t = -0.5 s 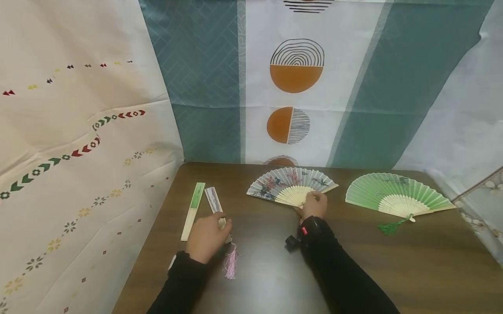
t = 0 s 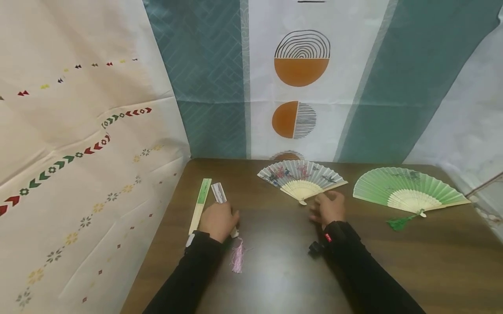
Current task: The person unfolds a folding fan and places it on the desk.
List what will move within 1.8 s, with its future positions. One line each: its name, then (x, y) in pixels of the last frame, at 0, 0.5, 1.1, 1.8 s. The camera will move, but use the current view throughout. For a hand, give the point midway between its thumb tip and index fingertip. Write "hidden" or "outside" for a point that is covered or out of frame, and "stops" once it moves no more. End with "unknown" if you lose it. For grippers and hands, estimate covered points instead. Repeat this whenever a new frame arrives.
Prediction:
white folding fan with pink tassel: (223, 205) (227, 216) (272, 207) (283, 196)
left hand: (230, 214) (224, 212) (274, 210) (270, 214)
right hand: (322, 195) (283, 224) (268, 234) (296, 218)

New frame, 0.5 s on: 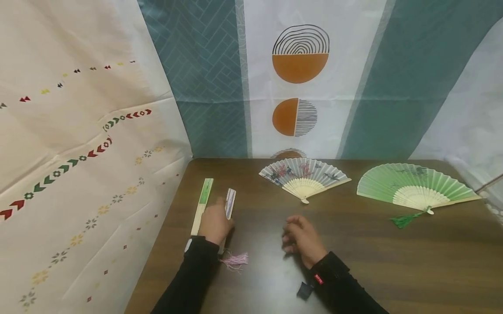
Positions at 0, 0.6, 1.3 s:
white folding fan with pink tassel: (228, 215) (272, 207) (284, 195)
left hand: (225, 212) (274, 210) (270, 214)
right hand: (284, 224) (269, 234) (297, 218)

